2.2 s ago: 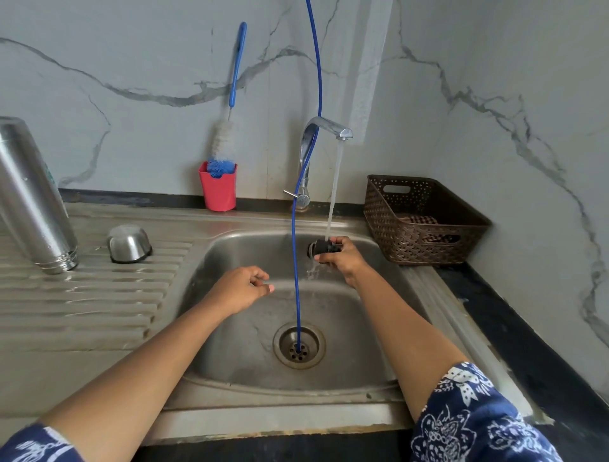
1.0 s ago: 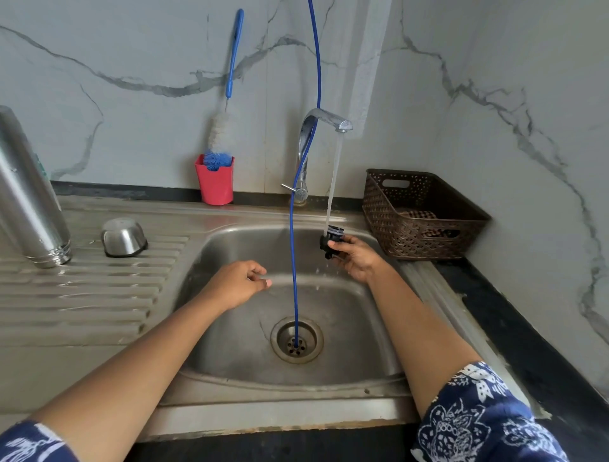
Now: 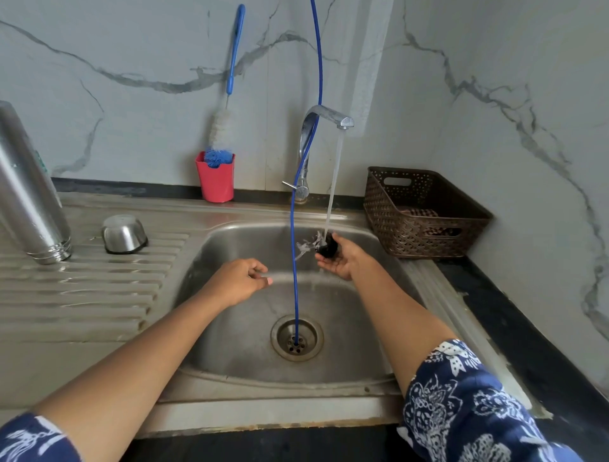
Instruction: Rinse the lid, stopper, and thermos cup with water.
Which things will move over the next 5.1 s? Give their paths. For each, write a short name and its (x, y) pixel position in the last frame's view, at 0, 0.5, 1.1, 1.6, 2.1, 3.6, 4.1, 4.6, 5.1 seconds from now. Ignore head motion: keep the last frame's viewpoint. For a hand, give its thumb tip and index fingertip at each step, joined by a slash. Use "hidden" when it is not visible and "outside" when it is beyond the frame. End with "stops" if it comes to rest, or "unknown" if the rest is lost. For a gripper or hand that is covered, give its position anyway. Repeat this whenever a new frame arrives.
black thermos stopper: (326, 246) (329, 250) (327, 247) (331, 242) (333, 228) (284, 241) (273, 240) (270, 239) (273, 230)
left hand: (272, 280)/(267, 270) (271, 279)/(266, 269) (271, 278)/(266, 268) (305, 241)/(304, 235) (325, 227)/(323, 232) (275, 257)/(270, 231) (276, 249)/(276, 231) (269, 246)/(274, 232) (240, 266)/(237, 246)
right hand: (327, 235)/(324, 248) (324, 237)/(324, 252) (320, 268)/(326, 241) (327, 258)/(330, 234) (333, 237)/(337, 219) (279, 247)/(289, 226) (281, 243)/(278, 215) (276, 238)/(281, 223) (263, 235)/(273, 212)

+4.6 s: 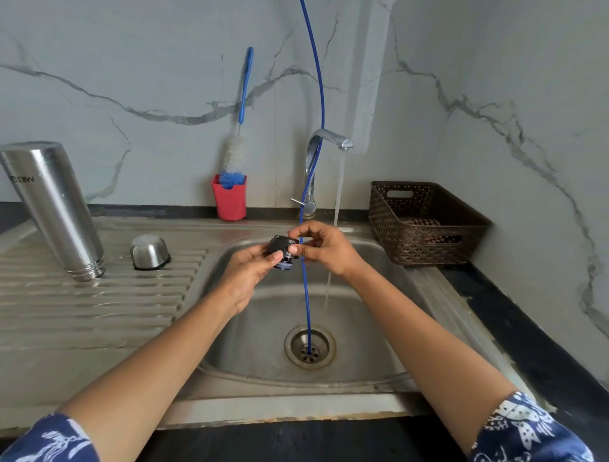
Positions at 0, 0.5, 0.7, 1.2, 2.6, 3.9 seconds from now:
black thermos stopper: (282, 251) (284, 243) (276, 239) (187, 247) (141, 275) (144, 273)
steel thermos cup lid: (149, 252) (149, 252) (149, 252) (149, 252) (149, 252) (336, 249)
left hand: (281, 258)/(285, 245) (255, 277)/(251, 259) (228, 279)/(224, 262) (114, 305)/(105, 282) (113, 307)/(93, 292) (307, 255)/(309, 251)
right hand: (288, 250)/(291, 237) (275, 248)/(284, 226) (267, 243)/(278, 224) (184, 253)/(192, 235) (126, 270)/(125, 243) (331, 239)/(338, 245)

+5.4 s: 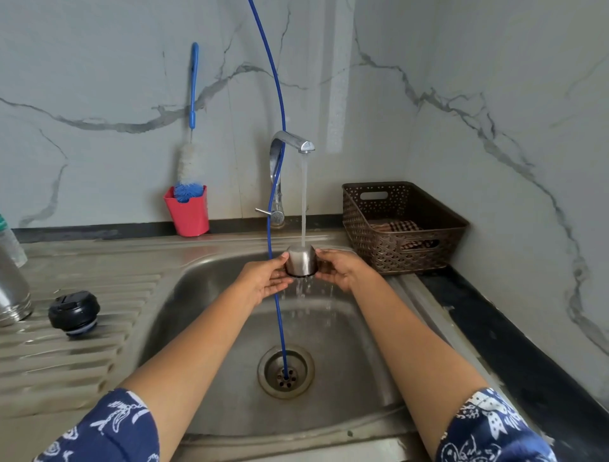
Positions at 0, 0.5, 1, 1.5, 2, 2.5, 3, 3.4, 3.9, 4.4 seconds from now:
steel thermos cup lid: (301, 261) (302, 262) (300, 258) (304, 257) (305, 263) (311, 290) (314, 286) (302, 285) (300, 270) (304, 290)
left hand: (290, 254)/(289, 265) (293, 260)/(291, 264) (295, 261)/(289, 251) (292, 269)/(289, 250) (255, 288)/(256, 280) (260, 295)/(261, 288) (262, 295)/(263, 291) (257, 297)/(258, 296) (254, 297)/(259, 301) (260, 293)/(264, 296)
right hand: (314, 254)/(314, 254) (313, 259)/(315, 265) (308, 259)/(310, 249) (296, 270)/(306, 246) (296, 278)/(308, 250) (301, 285)/(311, 285) (307, 273)/(313, 297) (292, 294)/(304, 272) (293, 285)/(303, 260) (296, 274)/(305, 292)

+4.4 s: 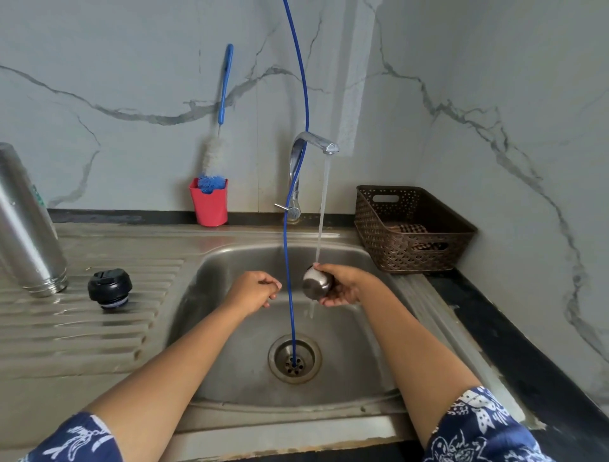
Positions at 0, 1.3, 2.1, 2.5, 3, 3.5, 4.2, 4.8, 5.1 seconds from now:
steel thermos cup lid: (317, 283) (317, 257) (258, 266) (262, 256) (249, 246) (138, 247) (30, 337) (38, 331) (38, 331)
left hand: (277, 283)/(281, 285) (309, 257)/(306, 253) (268, 254)/(259, 252) (253, 256)/(249, 243) (237, 247)/(235, 225) (118, 255)/(112, 228) outside/(4, 322) outside outside
right hand: (311, 268)/(317, 286) (315, 257)/(320, 250) (269, 282)/(267, 255) (261, 271)/(268, 254) (241, 262)/(252, 232) (125, 270)/(143, 229) (32, 358)/(40, 315) outside/(58, 194) outside/(34, 199)

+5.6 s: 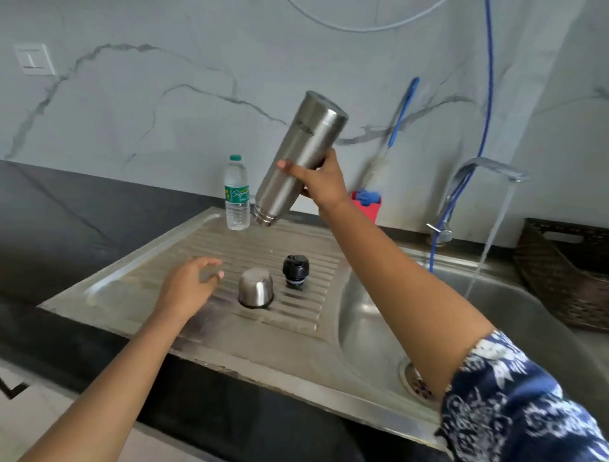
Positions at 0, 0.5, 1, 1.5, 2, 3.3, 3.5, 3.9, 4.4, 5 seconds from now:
steel thermos bottle: (299, 158) (463, 261) (455, 287) (456, 295) (461, 291) (466, 293) (462, 287) (451, 282) (441, 282) (442, 282)
left hand: (222, 274)/(221, 263) (443, 298)/(416, 266) (434, 312)/(425, 307) (445, 326)/(430, 322) (439, 323)/(437, 320) (436, 306)/(432, 315) (426, 296)/(424, 302) (400, 278)/(398, 273) (389, 274)/(384, 262) (390, 279)/(392, 272)
right hand: (277, 164)/(307, 149) (460, 249)/(477, 247) (478, 266)/(471, 274) (478, 263)/(478, 267) (479, 256)/(490, 247) (491, 263)/(505, 266) (493, 266)/(503, 273) (492, 268)/(489, 287) (495, 275)/(487, 281) (490, 283)/(490, 272)

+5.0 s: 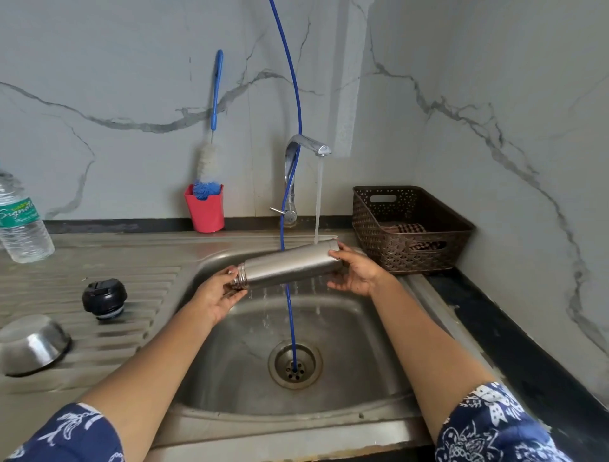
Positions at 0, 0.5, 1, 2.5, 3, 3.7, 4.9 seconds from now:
steel thermos bottle: (288, 264) (294, 262) (294, 260) (325, 300) (333, 306) (335, 301) (326, 299)
left hand: (239, 275)/(241, 266) (245, 273)/(249, 280) (243, 269)/(243, 261) (308, 271)/(303, 276) (317, 271)/(315, 280) (319, 265)/(321, 277) (323, 278)/(319, 271)
right hand: (328, 255)/(329, 243) (325, 247)/(333, 246) (324, 239)/(331, 250) (330, 329)/(333, 317) (348, 337)/(331, 327) (339, 314)/(329, 313) (308, 299)/(324, 278)

